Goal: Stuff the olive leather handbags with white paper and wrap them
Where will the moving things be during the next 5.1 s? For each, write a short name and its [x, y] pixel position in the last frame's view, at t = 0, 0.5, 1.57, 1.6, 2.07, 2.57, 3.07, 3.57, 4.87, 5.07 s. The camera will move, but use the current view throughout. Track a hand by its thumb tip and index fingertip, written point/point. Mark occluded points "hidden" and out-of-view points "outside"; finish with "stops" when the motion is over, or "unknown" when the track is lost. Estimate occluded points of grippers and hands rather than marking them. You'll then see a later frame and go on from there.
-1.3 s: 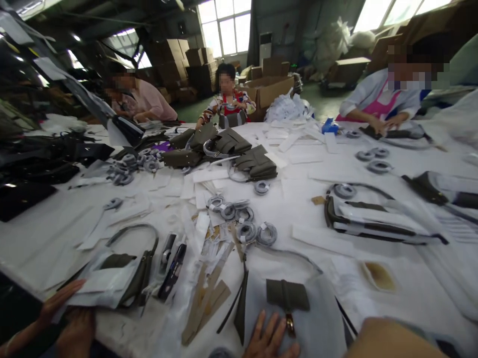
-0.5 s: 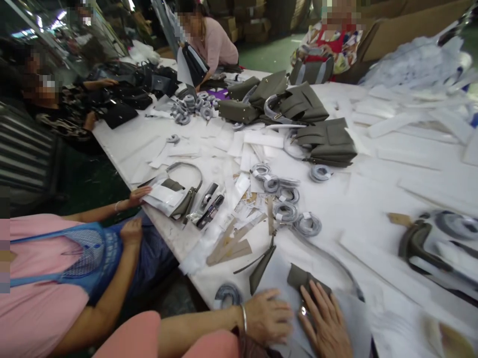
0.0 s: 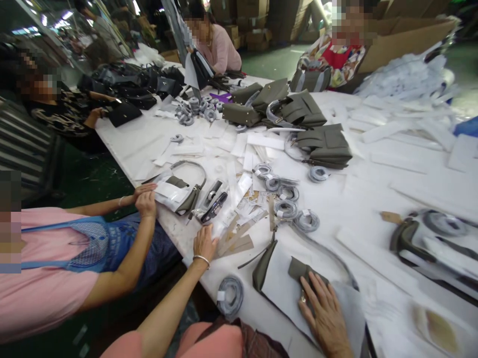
white rectangular foam pad: [373, 261] [373, 261] [373, 261] [373, 261] [373, 261] [373, 261] [391, 261] [296, 291] [294, 296] [292, 298]
left hand: [213, 236]/[212, 226] [211, 236]/[210, 236] [276, 247]/[281, 244] unknown
right hand: [300, 299]/[302, 277] [301, 296]/[301, 275] [299, 294]/[299, 274] [299, 295]/[299, 274] [296, 297]/[300, 273] [296, 297]/[299, 273] [296, 296]/[300, 273] [306, 297]/[310, 274] [318, 329]/[313, 304] [308, 334]/[308, 306]

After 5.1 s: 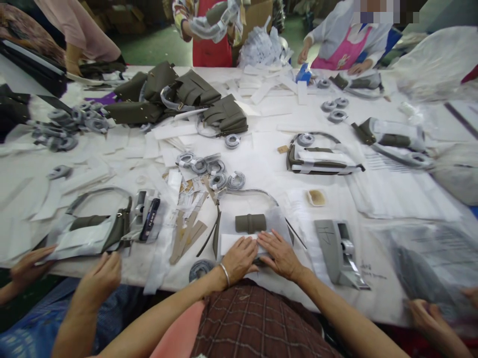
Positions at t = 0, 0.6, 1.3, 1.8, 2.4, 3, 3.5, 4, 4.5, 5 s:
white rectangular foam pad: [247, 244] [247, 242] [244, 236] [248, 234] stops
small tray with yellow contents: [316, 198] [316, 198] [316, 198] [314, 195] [294, 184] [282, 185] stops
long translucent wrapping strip: hidden hidden hidden hidden hidden [306, 226] [290, 231] [272, 225] [268, 224] [270, 208]
left hand: [259, 270]/[259, 248] [248, 254]/[255, 241] [251, 254]/[258, 242] [250, 248]/[258, 239] [250, 248]/[258, 239] [251, 248]/[258, 239] [256, 250]/[261, 238] [259, 239]/[260, 241] [258, 241]/[267, 235] [264, 257]/[267, 238]
right hand: [263, 257]/[256, 240] [258, 256]/[254, 235] [256, 247]/[254, 228] [304, 203]/[309, 193] [295, 191]/[293, 190] [310, 238]/[307, 237] [290, 234]/[290, 235] [275, 229]/[271, 225] [268, 230]/[269, 221] [273, 207]/[272, 203]

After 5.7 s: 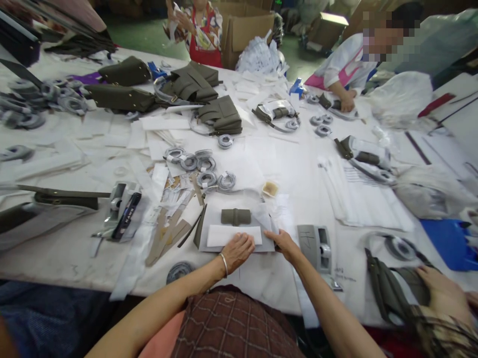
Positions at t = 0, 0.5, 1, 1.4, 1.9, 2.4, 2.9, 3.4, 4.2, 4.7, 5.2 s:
olive handbag with translucent paper cover: [235, 227] [234, 227] [231, 230] [224, 228] [218, 223] [219, 216] [224, 226] stops
white rectangular foam pad: [235, 236] [233, 233] [226, 230] [217, 227] [200, 216] [208, 217] [222, 231] stops
long translucent wrapping strip: [264, 219] [264, 223] [264, 243] [249, 259] [227, 241] [238, 236] [249, 247] [248, 258] [247, 255] [245, 261] [245, 262]
left hand: [249, 246]/[254, 239] [250, 244]/[252, 239] [244, 243]/[252, 233] [233, 243]/[246, 234] [213, 237]/[226, 224] [223, 233]/[234, 221] [239, 245]/[247, 237] [240, 249]/[248, 242] [247, 245]/[246, 246] [242, 249]/[245, 251] [243, 255]/[246, 253]
right hand: [264, 231]/[268, 232] [271, 235]/[276, 238] [267, 248]/[273, 263] [251, 284]/[249, 293] [252, 206]/[250, 199] [247, 230]/[247, 237] [246, 257]/[246, 261] [246, 281]/[249, 290] [244, 263]/[245, 270] [249, 266]/[248, 274] [247, 268]/[246, 278]

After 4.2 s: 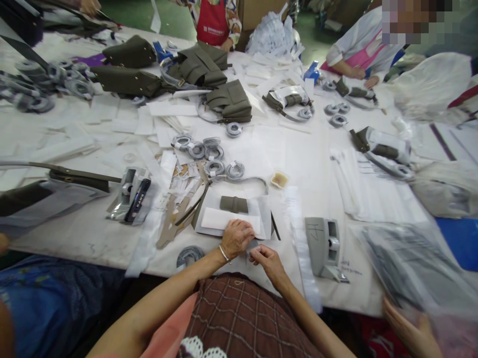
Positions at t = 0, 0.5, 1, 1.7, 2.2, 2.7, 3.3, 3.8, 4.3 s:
long translucent wrapping strip: [254, 244] [252, 249] [252, 250] [254, 247] [253, 248] [254, 243] [254, 230] [253, 227] [252, 224]
left hand: [254, 234]/[253, 235] [249, 238]/[251, 239] stops
right hand: [251, 251]/[252, 257] [256, 254]/[254, 261] [254, 256]/[253, 265] [264, 270]/[252, 251] [251, 269]/[246, 263] [251, 259]/[249, 262] [255, 239]/[255, 243] [252, 224]/[255, 226] [250, 222]/[253, 223]

